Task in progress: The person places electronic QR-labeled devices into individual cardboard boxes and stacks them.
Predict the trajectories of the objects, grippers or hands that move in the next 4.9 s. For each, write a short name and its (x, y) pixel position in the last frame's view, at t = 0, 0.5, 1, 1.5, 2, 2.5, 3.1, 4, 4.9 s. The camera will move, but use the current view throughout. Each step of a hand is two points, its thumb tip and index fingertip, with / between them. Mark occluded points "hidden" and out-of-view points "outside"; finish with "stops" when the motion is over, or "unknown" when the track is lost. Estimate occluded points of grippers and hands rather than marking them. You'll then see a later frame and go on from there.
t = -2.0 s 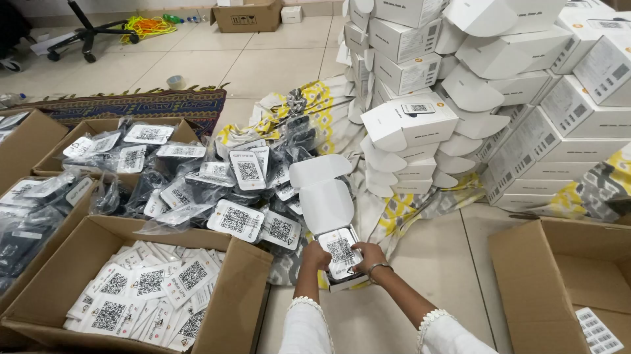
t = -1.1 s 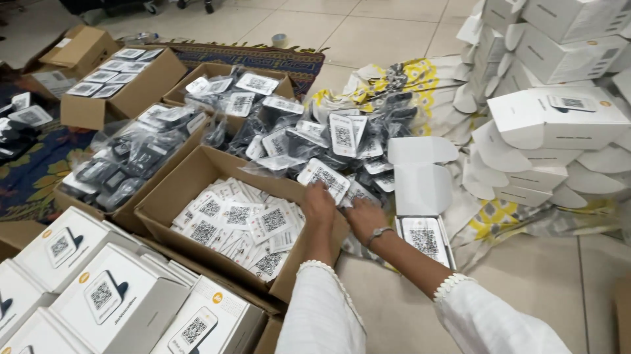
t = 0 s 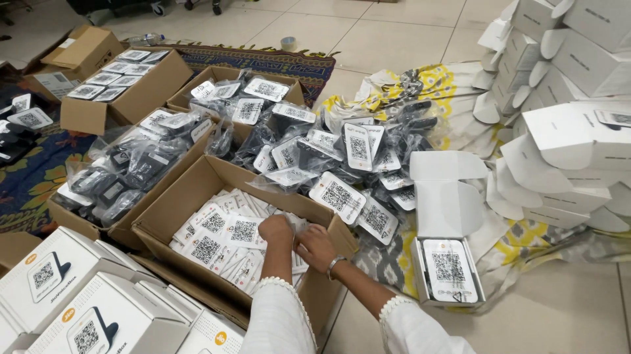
white product box: (447, 265) (447, 265) (447, 265) (443, 268) (456, 278) (450, 272) (450, 286) (450, 262) (447, 246)
QR code card: (292, 226) (417, 206) (437, 257) (433, 268) (441, 276) (441, 276) hidden hidden hidden
left hand: (283, 230)/(279, 225) (397, 210)/(396, 205) (417, 243)/(415, 242) (390, 206)/(402, 215) (401, 210)/(417, 221) (410, 215)/(408, 227) (425, 260)/(407, 250) (420, 231)/(422, 244) (417, 206)/(422, 216)
right hand: (297, 247)/(298, 244) (420, 208)/(442, 184) (443, 286)/(445, 245) (446, 294)/(421, 252) (453, 300)/(457, 294) (499, 247)/(470, 252) (481, 245)/(472, 255) (461, 244)/(459, 254) (465, 218)/(462, 228)

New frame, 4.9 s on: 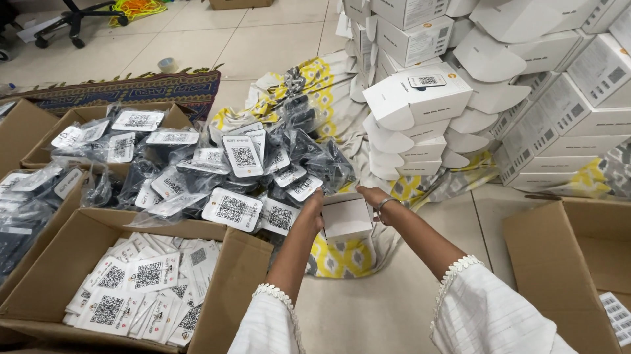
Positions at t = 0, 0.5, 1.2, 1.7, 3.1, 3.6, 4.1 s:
white product box: (347, 216) (347, 219) (341, 234) (112, 317) outside outside hidden
left hand: (320, 188)/(329, 195) (331, 222)/(324, 213) (328, 250)/(314, 212) outside/(88, 322) outside (192, 306)/(174, 272) (374, 131)/(357, 124)
right hand: (357, 187)/(361, 196) (357, 220)/(373, 194) (353, 249)/(346, 215) (177, 342)/(158, 257) outside (195, 263)/(180, 240) (420, 117)/(418, 121)

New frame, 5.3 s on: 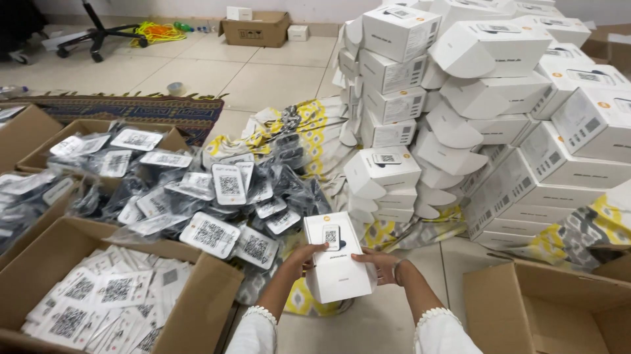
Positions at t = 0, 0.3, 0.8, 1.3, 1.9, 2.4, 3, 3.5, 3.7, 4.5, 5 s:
white product box: (335, 254) (308, 279) (312, 268) (305, 265) (308, 280) (312, 289) (310, 287) (308, 286) (309, 291) (309, 291) (311, 296)
bagged QR device: (210, 235) (210, 235) (210, 235) (210, 235) (210, 235) (208, 238) (214, 237) (215, 211) (231, 211) (313, 279) (314, 292)
left hand: (329, 248)/(320, 249) (305, 286)/(288, 277) (297, 260)/(298, 255) (293, 250)/(295, 239) (271, 221)/(275, 228) (243, 231)/(229, 239) (223, 238)/(190, 224) (215, 203)/(194, 204) (224, 196)/(222, 198) (297, 266)/(306, 274) (312, 324)/(301, 299)
right hand: (353, 255)/(360, 245) (337, 282)/(343, 283) (372, 249)/(348, 255) (319, 283)/(305, 271) (326, 311)/(307, 304) (274, 291)/(280, 290) (267, 244)/(271, 236) (274, 222)/(283, 212) (278, 198)/(282, 187) (327, 283)/(324, 292) (330, 301)/(341, 315)

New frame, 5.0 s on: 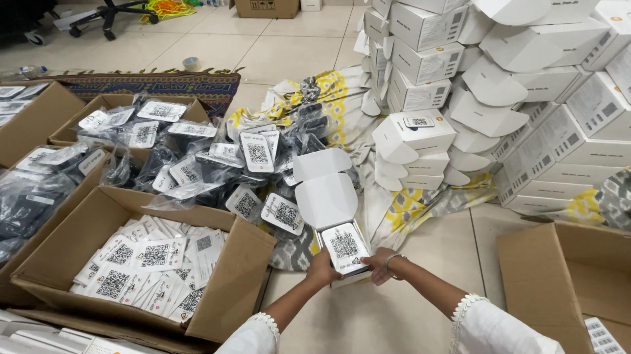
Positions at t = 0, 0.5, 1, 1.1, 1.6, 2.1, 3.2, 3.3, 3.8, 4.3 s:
bagged QR device: (345, 248) (341, 257) (341, 266) (342, 264) (344, 264) (344, 264) (344, 264) hidden hidden hidden
QR code card: (157, 255) (157, 255) (157, 255) (157, 255) (157, 255) (142, 262) (331, 225) (337, 249) (345, 258) (345, 262)
left hand: (342, 278)/(331, 256) (325, 275)/(328, 269) (328, 288)/(336, 256) (328, 276)/(332, 261) (183, 271)/(173, 270) (174, 259)/(148, 287) (327, 244)/(325, 244) (331, 265)/(327, 263) (329, 257)/(321, 253) (277, 213)/(306, 215)
right hand: (360, 258)/(371, 272) (361, 271)/(345, 246) (360, 279)/(334, 251) (357, 269)/(338, 253) (196, 286)/(192, 272) (191, 285)/(205, 287) (343, 255)/(347, 217) (351, 277)/(356, 242) (354, 284)/(336, 251) (356, 286)/(332, 254)

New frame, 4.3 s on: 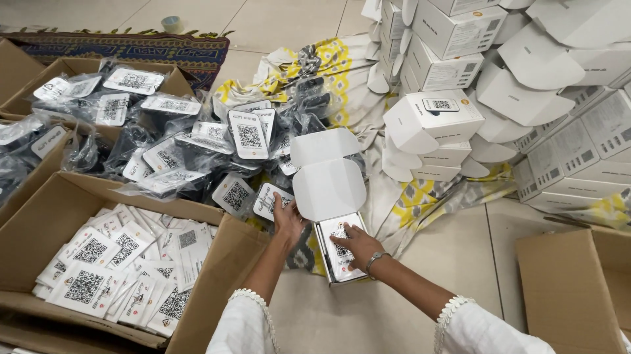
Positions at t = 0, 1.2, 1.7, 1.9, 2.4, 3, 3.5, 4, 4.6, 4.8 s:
white product box: (342, 246) (347, 235) (346, 255) (344, 252) (348, 211) (341, 222) (535, 213) outside outside outside
left hand: (273, 193)/(303, 195) (319, 198)/(328, 204) (331, 252)/(325, 252) (327, 248)/(321, 250) (327, 186)/(329, 192) (328, 235)/(307, 208) (501, 251)/(502, 200) outside (599, 302)/(597, 271) (580, 287)/(585, 260)
right hand: (355, 270)/(330, 236) (381, 198)/(372, 209) (354, 254)/(368, 250) (356, 247)/(363, 251) (363, 188)/(364, 194) (356, 232)/(370, 197) (517, 268)/(557, 228) outside (617, 341)/outside (590, 324)/(619, 313)

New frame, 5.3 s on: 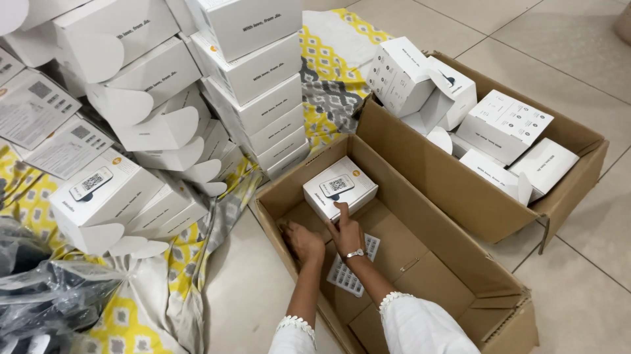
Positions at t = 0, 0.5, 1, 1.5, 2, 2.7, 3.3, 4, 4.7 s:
white product box: (339, 190) (297, 199) (307, 190) stops
white product box: (101, 197) (101, 197) (101, 197) (101, 197) (101, 197) (103, 188) (122, 218) (166, 324) (135, 335)
barcode sticker sheet: (352, 265) (308, 274) (312, 271) (239, 235) (131, 255) (58, 206) (78, 231) stops
large brown cardboard carton: (392, 258) (341, 269) (285, 240) stops
left hand: (312, 233)/(288, 222) (289, 231)/(287, 219) (304, 227)/(299, 218) (230, 221)/(229, 211) (109, 273)/(109, 271) (48, 216)/(35, 229) (109, 229)/(98, 224) (144, 337)/(144, 321) (93, 333)/(77, 298)
right hand: (327, 219)/(338, 203) (311, 263)/(315, 205) (320, 272)/(325, 234) (229, 226)/(231, 207) (122, 262)/(121, 242) (119, 201)/(165, 203) (128, 221)/(161, 218) (155, 331)/(192, 310) (197, 235)/(205, 244)

